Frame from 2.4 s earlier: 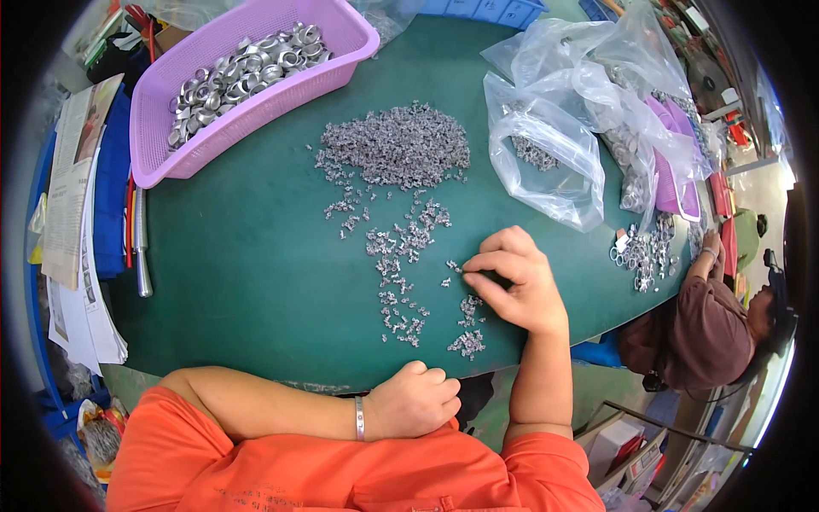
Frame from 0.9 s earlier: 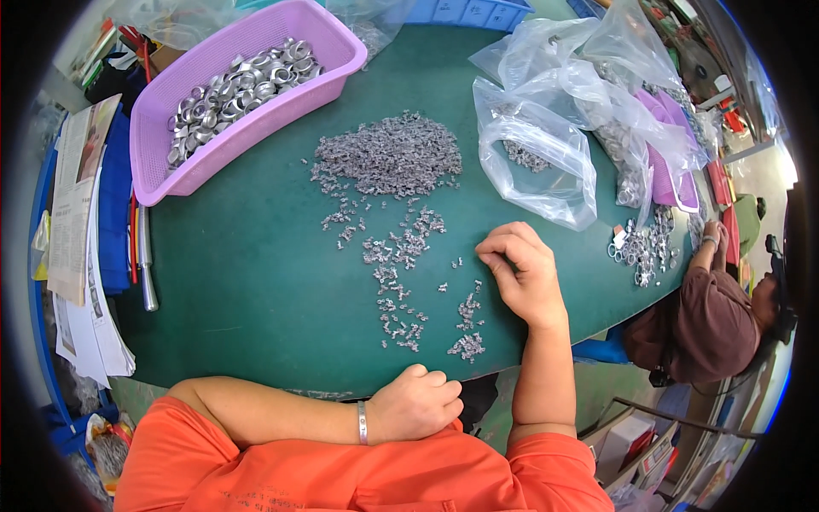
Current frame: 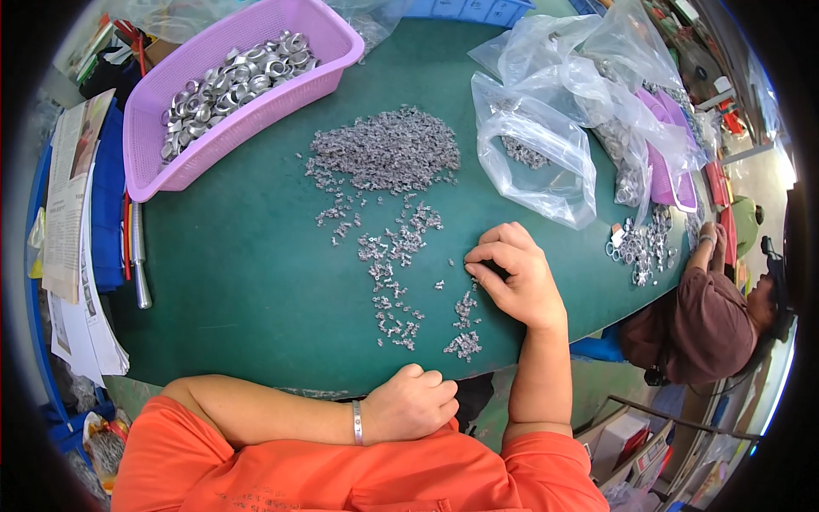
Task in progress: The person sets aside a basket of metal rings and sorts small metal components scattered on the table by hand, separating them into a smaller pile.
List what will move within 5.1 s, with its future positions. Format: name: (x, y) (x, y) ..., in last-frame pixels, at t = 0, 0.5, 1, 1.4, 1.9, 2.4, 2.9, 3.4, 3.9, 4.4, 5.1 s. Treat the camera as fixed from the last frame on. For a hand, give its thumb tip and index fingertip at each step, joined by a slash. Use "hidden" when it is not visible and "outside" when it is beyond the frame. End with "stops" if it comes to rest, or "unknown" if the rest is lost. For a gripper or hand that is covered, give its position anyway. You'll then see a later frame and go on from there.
small pile of grey metal components: (465, 337) (465, 337) (465, 337) (465, 337) (465, 337) (465, 337) (465, 337) (462, 342) hidden hidden (472, 308)
loose batch of grey metal components: (394, 257) (394, 257) (394, 257) (394, 257) (394, 257) (394, 257) (394, 257) (394, 257) (397, 268) (392, 250) (384, 243)
right hand: (475, 266)/(475, 258) (487, 262)/(484, 252) (473, 274)/(472, 267) (487, 258)/(485, 245) (446, 287)/(443, 280) (462, 273)/(459, 265) (471, 273)/(468, 264) (444, 350)/(451, 287) (414, 349)/(419, 317) (399, 326)/(387, 313) (404, 262)/(391, 248)

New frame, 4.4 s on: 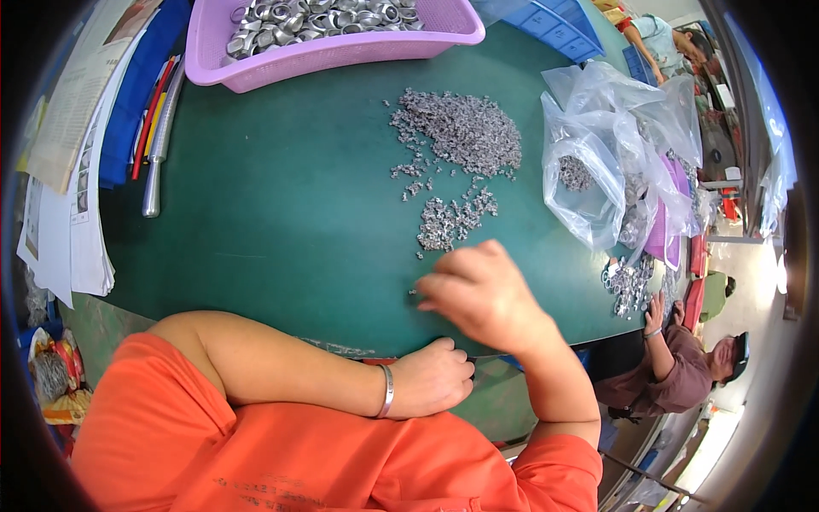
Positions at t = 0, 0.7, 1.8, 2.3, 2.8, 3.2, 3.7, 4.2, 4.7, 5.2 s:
loose batch of grey metal components: (448, 221) (439, 213) (446, 191) stops
left hand: (449, 392)/(447, 388) (449, 397)/(447, 389) (447, 389)/(437, 389) (444, 388)/(435, 388) (441, 386)/(432, 389) (441, 389)/(432, 390) (440, 388)/(431, 390) (440, 385)/(433, 387) (332, 313)/(338, 310) (296, 286)/(296, 282)
right hand: (433, 295)/(430, 280) (452, 236)/(448, 220) (488, 250)/(471, 242) (474, 253)/(473, 247) (492, 247)/(493, 242) (487, 244)/(489, 239) (513, 233)/(516, 227) (509, 232)/(511, 224) (483, 259)/(482, 247) (477, 260)/(468, 243)

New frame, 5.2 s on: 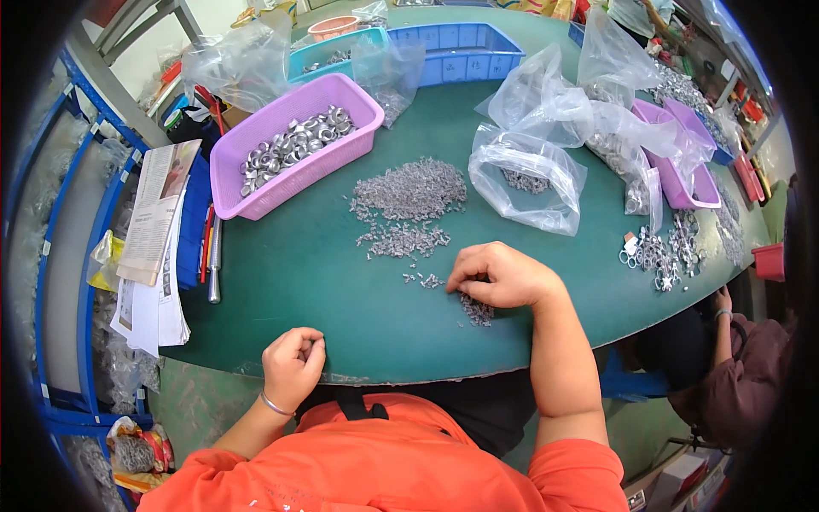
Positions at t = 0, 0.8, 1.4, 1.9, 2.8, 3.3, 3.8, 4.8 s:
right hand: (461, 293)/(447, 281) (438, 297)/(419, 297) (461, 291)/(453, 284) (442, 307)/(440, 299) (451, 296)/(444, 287) (429, 290)/(430, 281) (441, 278)/(438, 268) (440, 273)/(438, 262)

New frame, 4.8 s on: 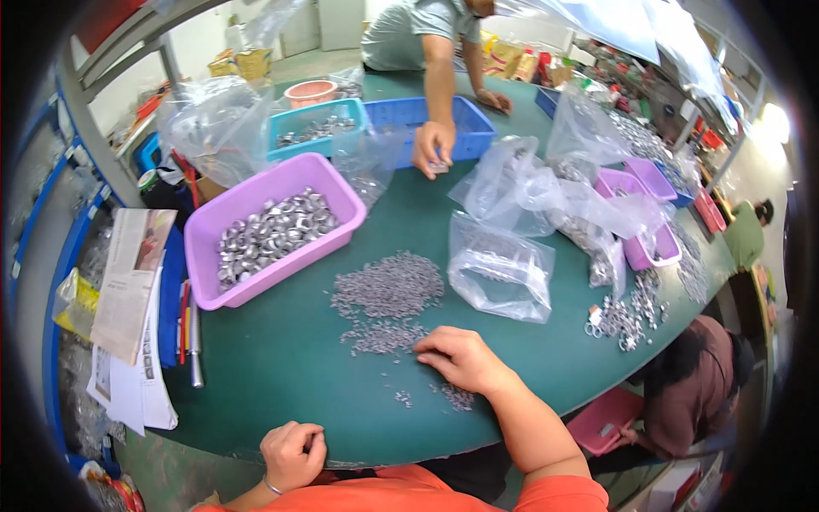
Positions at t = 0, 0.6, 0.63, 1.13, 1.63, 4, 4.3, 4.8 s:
right hand: (419, 358)/(417, 348) (423, 348)/(424, 339) (424, 346)/(425, 338) (430, 347)/(435, 344) (431, 350)/(436, 346) (410, 384)/(401, 379) (413, 379)/(403, 372) (411, 384)/(407, 379)

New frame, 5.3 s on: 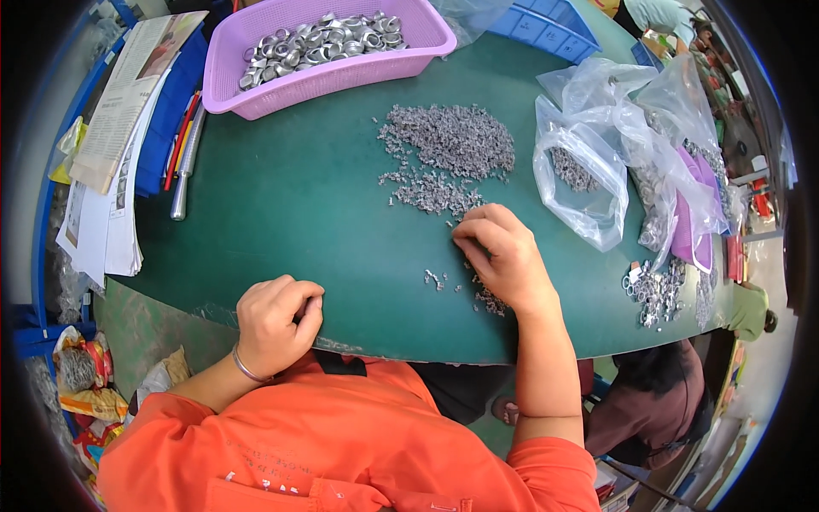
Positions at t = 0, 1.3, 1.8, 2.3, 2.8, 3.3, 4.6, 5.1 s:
right hand: (459, 241)/(460, 235) (470, 251)/(466, 237) (461, 254)/(455, 245) (430, 277)/(425, 264) (391, 266)/(381, 251) (371, 255)/(369, 243) (354, 215)/(346, 202) (365, 233)/(369, 217)

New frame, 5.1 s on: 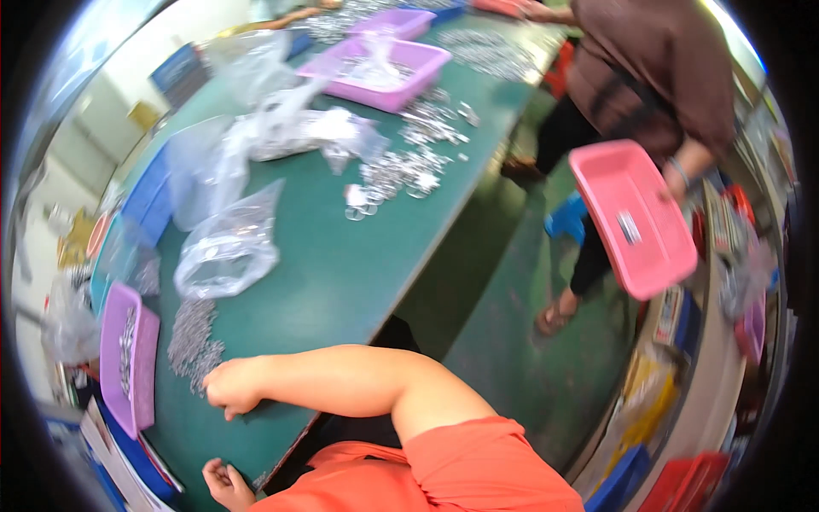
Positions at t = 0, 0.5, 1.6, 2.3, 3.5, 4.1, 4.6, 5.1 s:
left hand: (226, 465)/(216, 460) (254, 469)/(245, 462) outside unknown
right hand: (233, 416)/(227, 406) (208, 326)/(210, 321) (227, 306)/(228, 304) (226, 304)/(228, 302) (229, 299)/(232, 297) (242, 267)/(237, 261) (282, 373)/(257, 358) (290, 384)/(267, 372)

